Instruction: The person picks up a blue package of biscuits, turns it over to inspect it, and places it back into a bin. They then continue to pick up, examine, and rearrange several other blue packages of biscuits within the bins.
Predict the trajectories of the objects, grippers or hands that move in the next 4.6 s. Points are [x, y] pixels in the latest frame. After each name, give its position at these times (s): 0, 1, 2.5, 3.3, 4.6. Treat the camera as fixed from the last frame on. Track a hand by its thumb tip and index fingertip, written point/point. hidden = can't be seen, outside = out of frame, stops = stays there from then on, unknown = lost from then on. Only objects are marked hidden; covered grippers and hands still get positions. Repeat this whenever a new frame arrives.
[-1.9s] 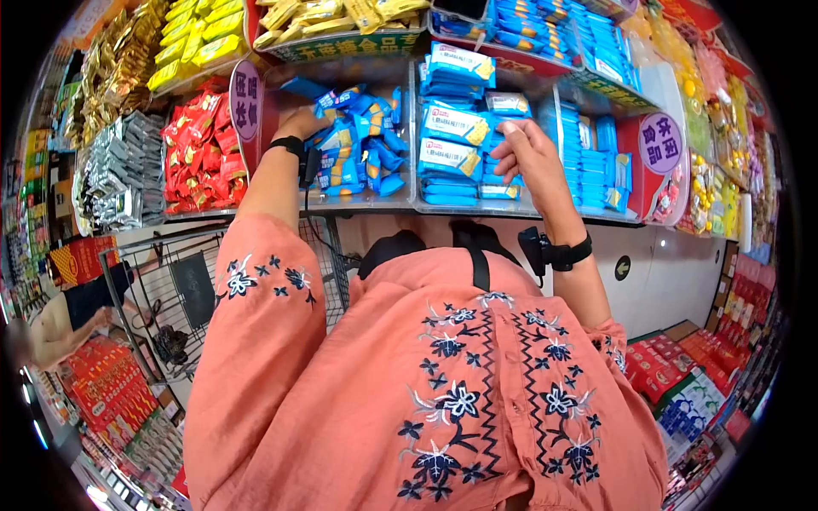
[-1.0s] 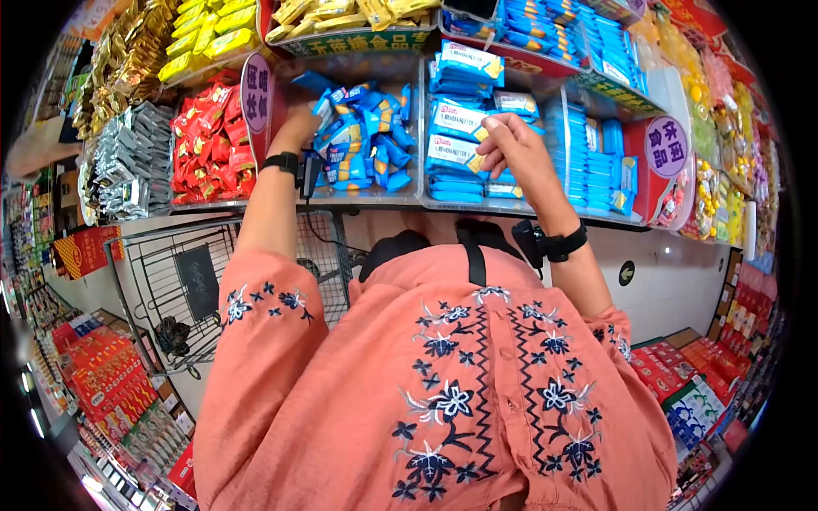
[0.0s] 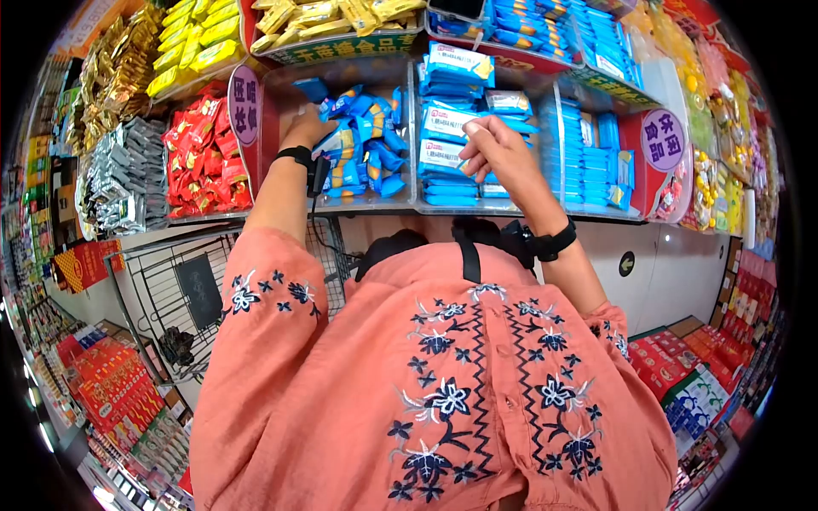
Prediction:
blue and white biscuit package: [322, 118] [360, 130] [515, 96] [507, 97] [507, 97]
left hand: [337, 124]/[317, 109] [325, 121]/[341, 118] [333, 117]/[340, 121] [337, 154]/[327, 142] [332, 132]/[350, 130]
right hand: [472, 125]/[466, 133] [386, 117]/[384, 122] [536, 98]/[535, 100] [524, 97]/[515, 94] [402, 118]/[399, 120]

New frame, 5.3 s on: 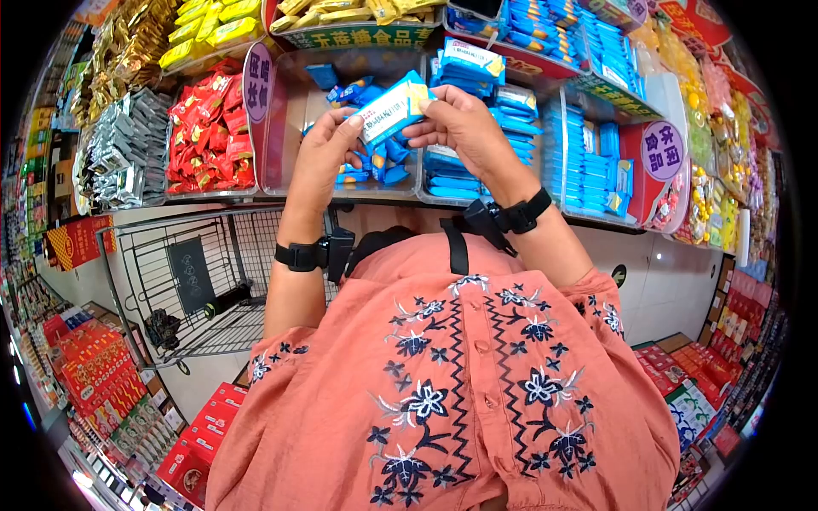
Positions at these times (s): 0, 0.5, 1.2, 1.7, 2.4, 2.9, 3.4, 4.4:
blue and white biscuit package: [392, 109] [391, 107] [426, 99] [481, 52] [473, 58] stops
blue and white biscuit package: [322, 75] [322, 75] [322, 75] [322, 75] [326, 71] [318, 93] [350, 74] [433, 100]
left hand: [356, 118]/[362, 116] [358, 116]/[360, 113] [397, 101]/[395, 84] [376, 109]/[372, 101] [336, 68]/[321, 60] [318, 100]/[316, 92] [338, 94]/[330, 70] [411, 118]/[408, 85]
right hand: [425, 101]/[419, 103] [428, 100]/[422, 99] [461, 98]/[457, 96] [511, 59]/[504, 61] [528, 90]/[524, 87] [495, 99]/[497, 101] [489, 102]/[491, 103] [478, 93]/[468, 99]

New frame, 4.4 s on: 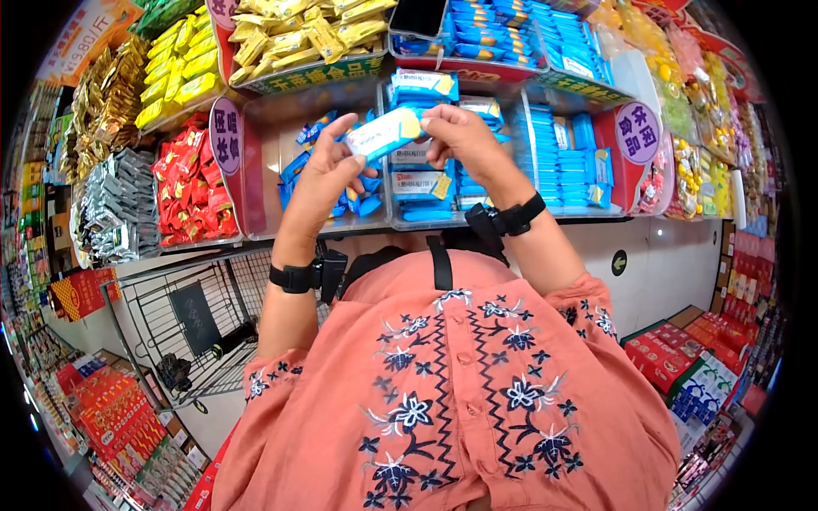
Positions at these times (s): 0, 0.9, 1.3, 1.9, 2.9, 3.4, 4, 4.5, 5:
blue and white biscuit package: [386, 133] [479, 107] stops
left hand: [362, 158]/[357, 124] [353, 154]/[353, 126] [312, 151]/[304, 138] [343, 142]/[344, 124] [330, 143]/[334, 133] [320, 173]/[317, 166] [332, 203]/[333, 186] [329, 203]/[332, 187] [295, 183]/[309, 166]
right hand: [426, 118]/[420, 126] [476, 112]/[473, 116] [478, 165]/[476, 166] [467, 186]/[469, 185] stops

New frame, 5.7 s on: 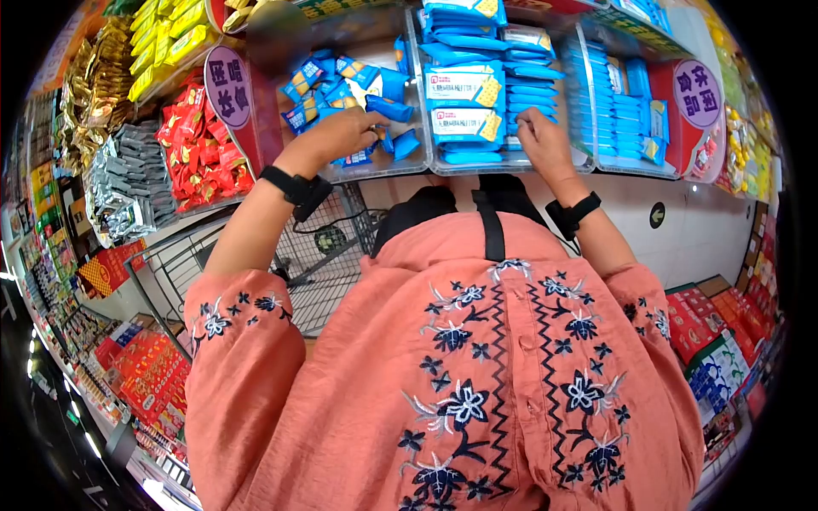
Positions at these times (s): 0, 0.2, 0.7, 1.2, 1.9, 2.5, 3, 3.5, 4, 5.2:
blue and white biscuit package: hidden hidden hidden hidden hidden [587, 151] [567, 143] [563, 144] stops
left hand: [375, 135]/[388, 123] [368, 136]/[367, 134] [401, 152]/[391, 135] [400, 149]/[397, 135] [372, 81]/[366, 72] [552, 138]/[543, 118] [556, 140]/[548, 133] [553, 142]/[553, 140] [550, 145]/[542, 133] [549, 144]/[540, 131]
right hand: [522, 123]/[521, 119] [522, 122]/[522, 120] [522, 121]/[522, 119] [522, 124]/[522, 120] [529, 121]/[531, 117] [587, 78]/[584, 72] [612, 105]/[606, 99] [621, 120]/[615, 116] [619, 119]/[612, 115] [617, 120]/[608, 115]

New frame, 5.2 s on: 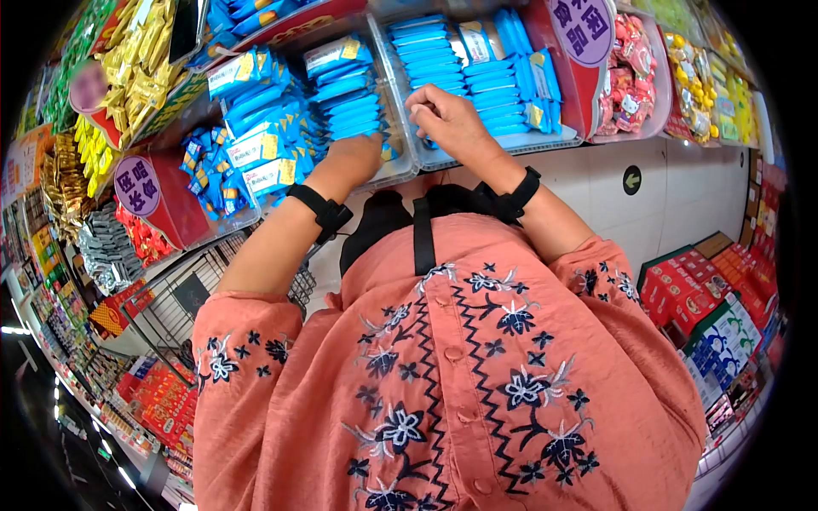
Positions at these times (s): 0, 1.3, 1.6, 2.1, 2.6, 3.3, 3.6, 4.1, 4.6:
blue and white biscuit package: [383, 151] [366, 167] stops
left hand: [378, 157]/[372, 144] [364, 136]/[356, 111] [372, 135]/[355, 111] [377, 134]/[358, 108] [379, 132]/[359, 108] [371, 128]/[339, 114] [381, 128]/[351, 116] [359, 114]/[345, 101] [359, 114]/[353, 104]
right hand: [416, 110]/[410, 108] [388, 84]/[380, 80] [387, 93]/[384, 88] [379, 99]/[376, 93] [384, 92]/[381, 91] [380, 87]/[375, 85] [376, 87]/[373, 85] [362, 80]/[359, 73] [355, 101]/[345, 98]

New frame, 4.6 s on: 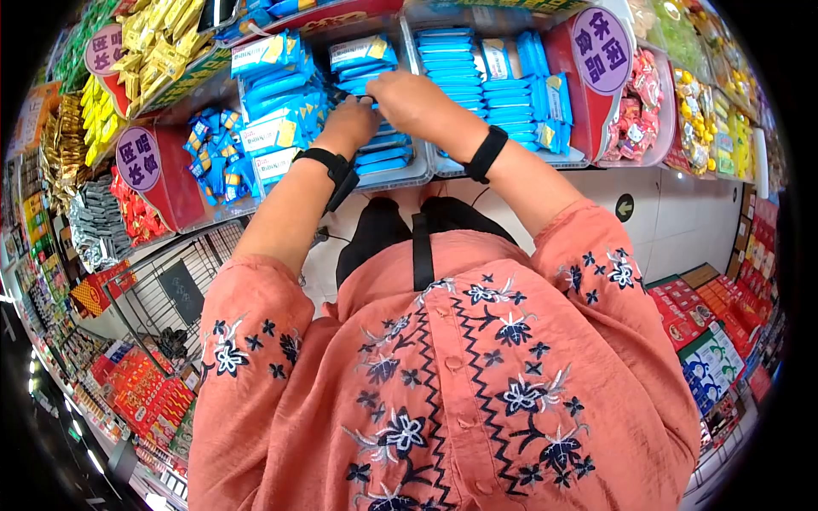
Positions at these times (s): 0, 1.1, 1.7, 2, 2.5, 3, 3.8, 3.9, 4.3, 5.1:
blue and white biscuit package: [378, 110] [375, 107] [374, 108] [374, 104] [368, 90] [371, 75] [368, 78] [367, 81] [368, 85] [366, 91]
left hand: [375, 114]/[370, 104] [374, 106]/[359, 102] [371, 110]/[359, 108] [367, 115]/[355, 108] [360, 104]/[350, 102] [371, 94]/[360, 89] [358, 84]/[346, 84] [355, 87]/[344, 87] [363, 102]/[339, 87] [370, 112]/[356, 94]
right hand: [380, 99]/[371, 94] [386, 134]/[385, 132] [387, 137]/[384, 131] [389, 140]/[383, 132] [391, 143]/[386, 131] [387, 142]/[384, 136] [377, 132]/[378, 127] [376, 128]/[376, 125] [379, 130]/[379, 125] [394, 135]/[394, 134]

